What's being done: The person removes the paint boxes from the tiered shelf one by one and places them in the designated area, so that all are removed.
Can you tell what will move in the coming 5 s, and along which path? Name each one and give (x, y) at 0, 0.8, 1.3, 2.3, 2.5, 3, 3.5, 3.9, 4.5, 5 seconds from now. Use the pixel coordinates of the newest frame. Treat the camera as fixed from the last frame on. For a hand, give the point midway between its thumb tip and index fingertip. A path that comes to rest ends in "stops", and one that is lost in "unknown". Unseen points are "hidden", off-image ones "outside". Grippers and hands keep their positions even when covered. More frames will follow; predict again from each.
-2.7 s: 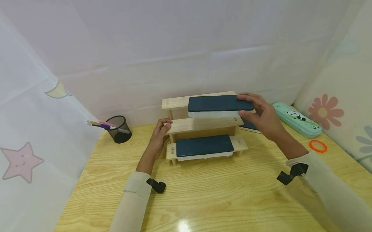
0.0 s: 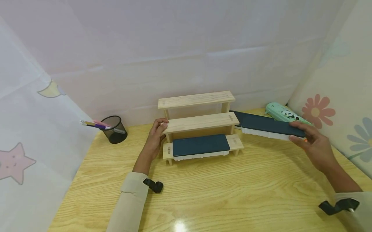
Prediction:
paint box with dark blue lid: (273, 128) (264, 133) (260, 133) (263, 134) (265, 134) (266, 136) (269, 138) stops
left hand: (162, 123) (162, 123) (162, 123) (162, 123) (163, 124) (161, 140) (164, 150) stops
right hand: (287, 131) (277, 136) (270, 139) (266, 143) (266, 143) (266, 143) (265, 137) (232, 143) (214, 147) (214, 140)

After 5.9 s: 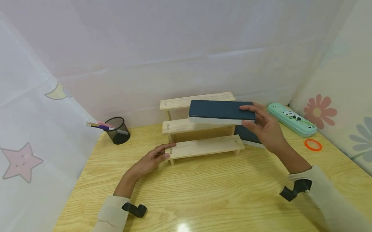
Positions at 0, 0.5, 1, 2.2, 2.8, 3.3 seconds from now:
paint box with dark blue lid: (222, 111) (248, 111) (269, 114) (288, 132) (287, 145) (284, 151)
right hand: (239, 117) (265, 118) (286, 122) (306, 141) (305, 152) (300, 157)

